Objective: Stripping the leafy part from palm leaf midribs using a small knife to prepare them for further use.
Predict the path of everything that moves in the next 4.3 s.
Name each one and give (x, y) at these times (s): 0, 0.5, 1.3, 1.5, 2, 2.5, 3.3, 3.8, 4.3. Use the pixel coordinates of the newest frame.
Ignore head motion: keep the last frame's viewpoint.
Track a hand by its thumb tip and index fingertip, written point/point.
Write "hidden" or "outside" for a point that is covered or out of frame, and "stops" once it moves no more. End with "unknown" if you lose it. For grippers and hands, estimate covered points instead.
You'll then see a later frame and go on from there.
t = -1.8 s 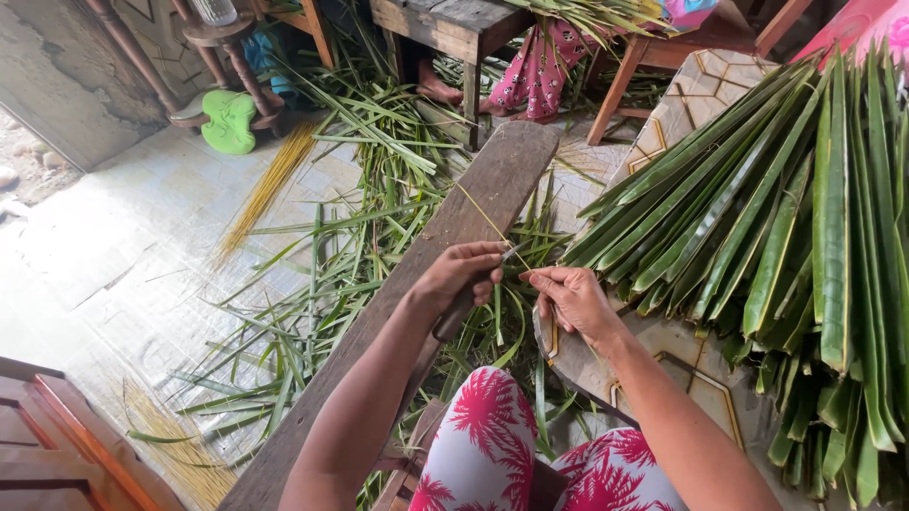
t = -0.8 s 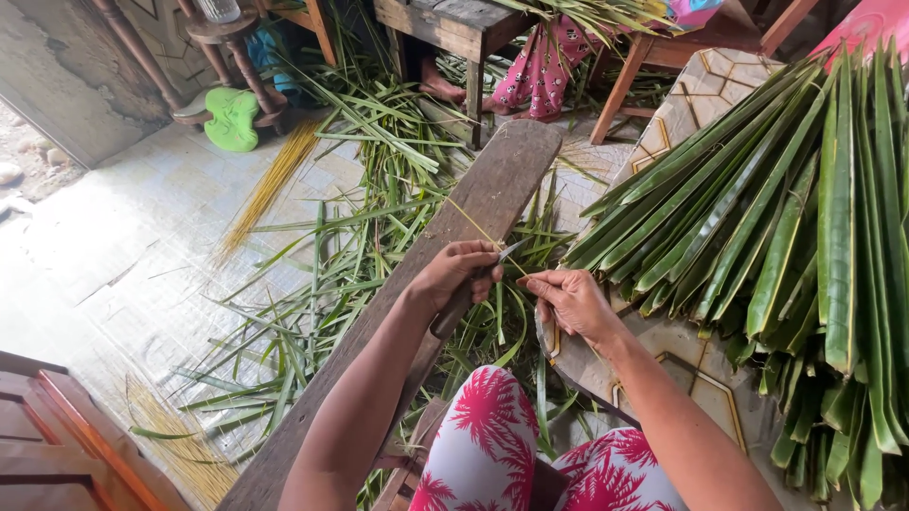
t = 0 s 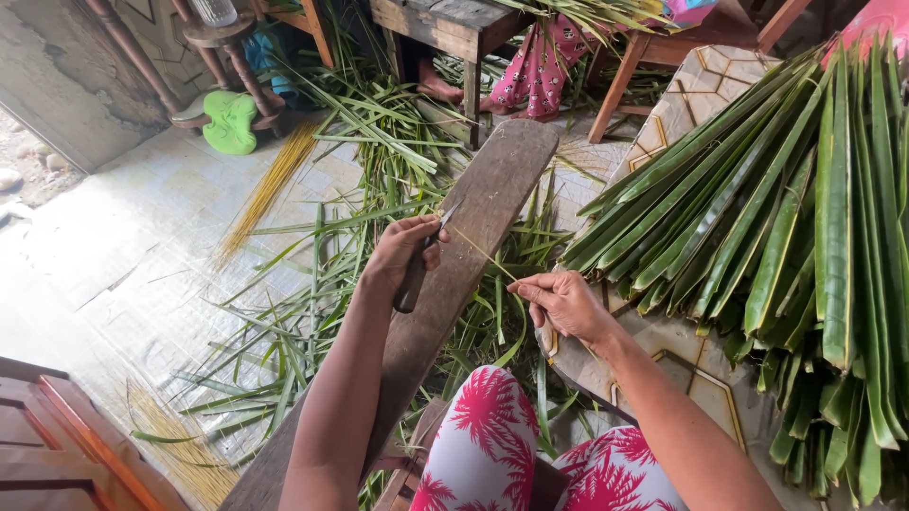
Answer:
small knife with dark handle: (422, 261) (404, 269) (434, 275) (421, 266) (366, 258) (476, 299) (427, 260) (460, 295) (439, 276)
thin yellow palm midrib: (503, 270) (509, 263) (506, 269) (502, 272) (500, 275) (518, 257) (509, 270) (526, 261) (515, 270)
left hand: (438, 222)/(440, 220) (418, 224)/(423, 222) (453, 234)/(454, 230) (438, 225)/(440, 223) (370, 218)/(372, 215) (503, 260)/(509, 255) (433, 214)/(434, 215) (485, 250)/(489, 249) (457, 231)/(460, 229)
right hand: (518, 290)/(508, 287) (525, 290)/(518, 283) (523, 289)/(515, 282) (517, 293)/(508, 285) (521, 295)/(512, 290) (533, 279)/(523, 277) (523, 289)/(511, 288) (537, 276)/(526, 282) (528, 288)/(518, 293)

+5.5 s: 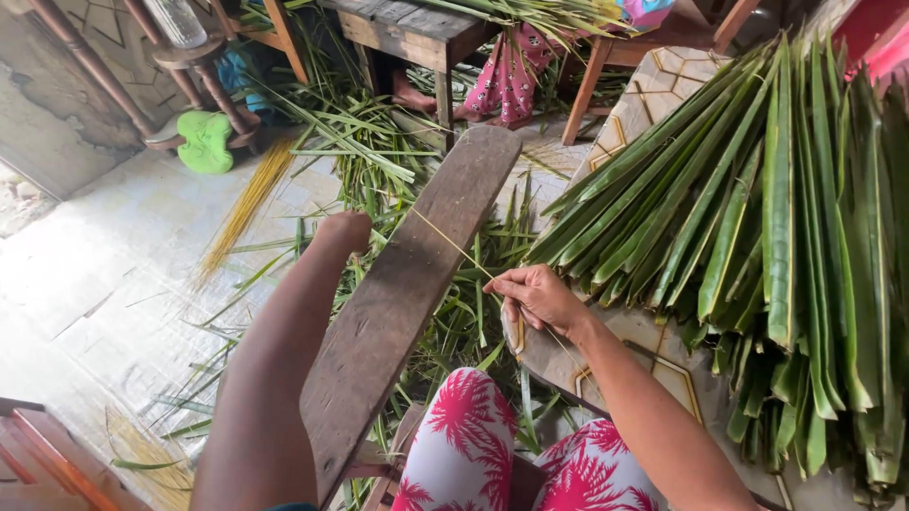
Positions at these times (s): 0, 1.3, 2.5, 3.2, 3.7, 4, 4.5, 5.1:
small knife with dark handle: hidden (312, 216) hidden hidden (140, 383) (331, 337) (481, 359) (490, 345)
thin yellow palm midrib: (480, 267) (463, 225) hidden hidden hidden hidden hidden hidden
left hand: (360, 252)/(363, 237) (370, 194)/(372, 199) outside (107, 493)/(100, 509) (156, 367)/(155, 374) (346, 284)/(362, 278) (512, 324)/(517, 336) (516, 311)/(528, 322)
right hand: (496, 286)/(486, 290) (507, 267)/(500, 268) (509, 271)/(502, 273) (507, 281)/(498, 284) (508, 292)/(502, 290) (631, 317)/(622, 305) (827, 360)/(828, 348) (770, 327)/(773, 307)

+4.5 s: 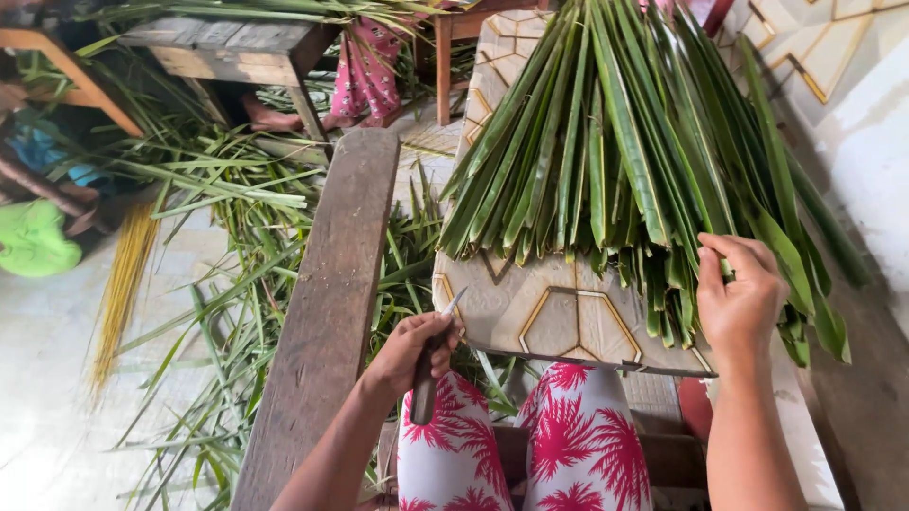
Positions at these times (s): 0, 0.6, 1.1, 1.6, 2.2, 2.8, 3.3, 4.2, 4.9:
small knife with dark handle: (430, 362) (434, 345) (433, 345) (433, 345) (435, 344) (424, 343) (379, 311) (344, 301) (369, 319)
green palm leaf with midrib: (628, 135) (627, 128) (639, 125) (664, 118) (674, 139) (618, 121) (275, 218) (301, 235) (406, 177)
left hand: (447, 317)/(456, 327) (446, 303)/(462, 309) (446, 303)/(462, 310) (446, 302)/(462, 311) (448, 302)/(464, 309) (441, 296)/(454, 301) (382, 267)/(392, 268) (341, 259)/(343, 276) (389, 276)/(390, 285)
right hand: (705, 248)/(702, 238) (657, 235)/(654, 218) (682, 213)/(687, 195) (741, 211)/(741, 195) (747, 213)/(741, 213) (654, 232)/(663, 186) (429, 306)/(420, 284) (402, 290)/(406, 306) (386, 353)/(395, 360)

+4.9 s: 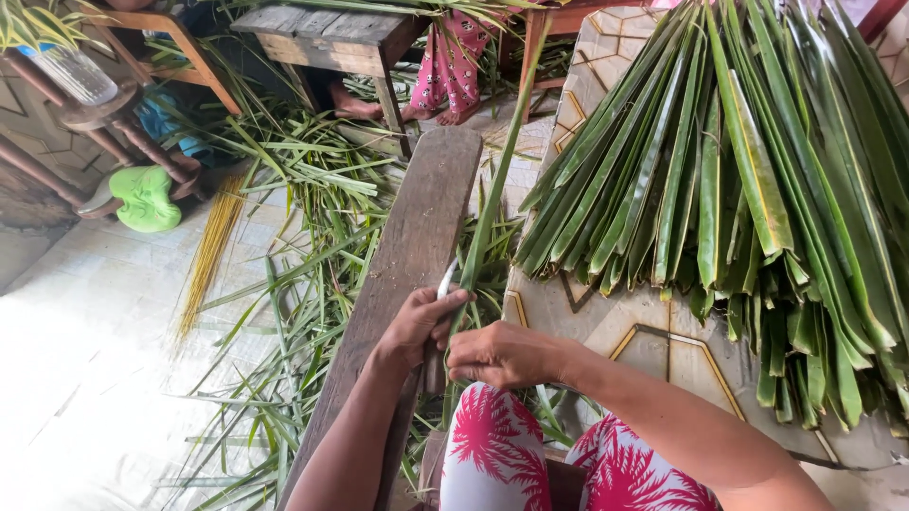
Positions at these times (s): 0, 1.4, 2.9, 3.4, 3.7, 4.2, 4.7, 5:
small knife with dark handle: (438, 334) (438, 328) (451, 329) (470, 351) (468, 348) (469, 348) (463, 344) (451, 338)
green palm leaf with midrib: (497, 192) (457, 195) (289, 202) (388, 207) (371, 201) (356, 210) (349, 230) (368, 203)
left hand: (463, 291)/(462, 300) (450, 283)/(459, 288) (448, 275)/(456, 272) (477, 303)/(489, 299) (475, 300)/(487, 295) (477, 301)/(488, 295) (471, 299)/(476, 286) (461, 287)/(465, 278)
right hand: (453, 376)/(461, 383) (453, 339)/(464, 347) (492, 287)/(489, 286) (506, 270)/(508, 268) (502, 269)/(505, 266) (497, 278)/(500, 277) (485, 294)/(491, 292) (480, 298)/(486, 295)

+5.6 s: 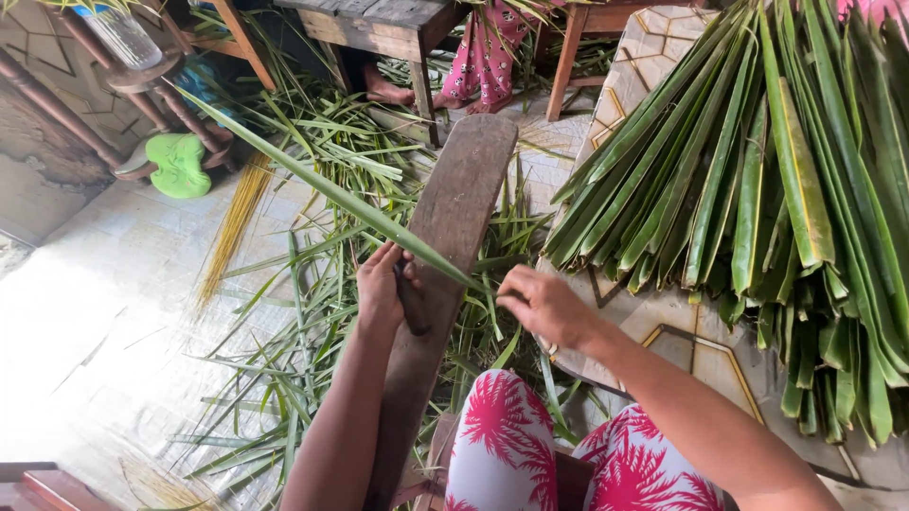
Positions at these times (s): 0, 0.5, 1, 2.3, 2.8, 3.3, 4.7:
small knife with dark handle: (406, 291) (421, 293) (420, 296) (387, 295) (318, 291) (311, 286) (404, 283)
green palm leaf with midrib: (355, 206) (341, 202) (348, 191) (407, 256) (493, 324) (541, 319) (490, 259)
left hand: (398, 245)/(402, 240) (411, 242)/(415, 235) (424, 244)/(428, 236) (391, 251)/(392, 241) (309, 252)/(312, 246) (294, 255)/(294, 249) (411, 244)/(419, 231)
right hand: (504, 307)/(501, 307) (450, 293)/(478, 214) (445, 250)/(451, 253) (554, 409)/(542, 382) (750, 510)/(736, 449) (780, 460)/(801, 417) (512, 281)/(496, 286)

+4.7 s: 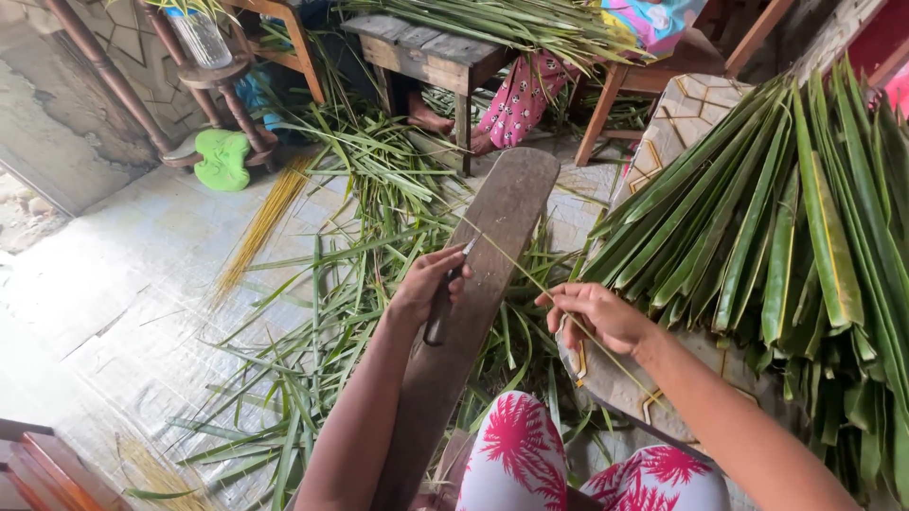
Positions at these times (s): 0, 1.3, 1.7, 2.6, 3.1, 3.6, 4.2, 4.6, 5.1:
small knife with dark handle: (445, 291) (455, 309) (451, 306) (447, 310) (447, 308) (449, 307) (452, 308) (450, 314) (472, 305)
green palm leaf with midrib: (533, 278) (530, 310) (524, 333) (517, 329) (526, 342) (548, 363) (570, 396) (539, 341) (574, 371)
left hand: (458, 254)/(464, 244) (470, 269)/(474, 266) (468, 266)/(473, 265) (460, 269)/(464, 269) (457, 269)/(462, 266) (456, 267)/(460, 263) (463, 272)/(467, 277) (464, 272)/(469, 274) (486, 266)/(492, 262)
right hand: (554, 300)/(537, 303) (554, 332)/(537, 328) (558, 391)/(554, 382) (539, 339)/(522, 324) (538, 356)/(524, 348) (568, 386)/(547, 372) outside (529, 320)/(525, 315) (505, 277)/(501, 275)

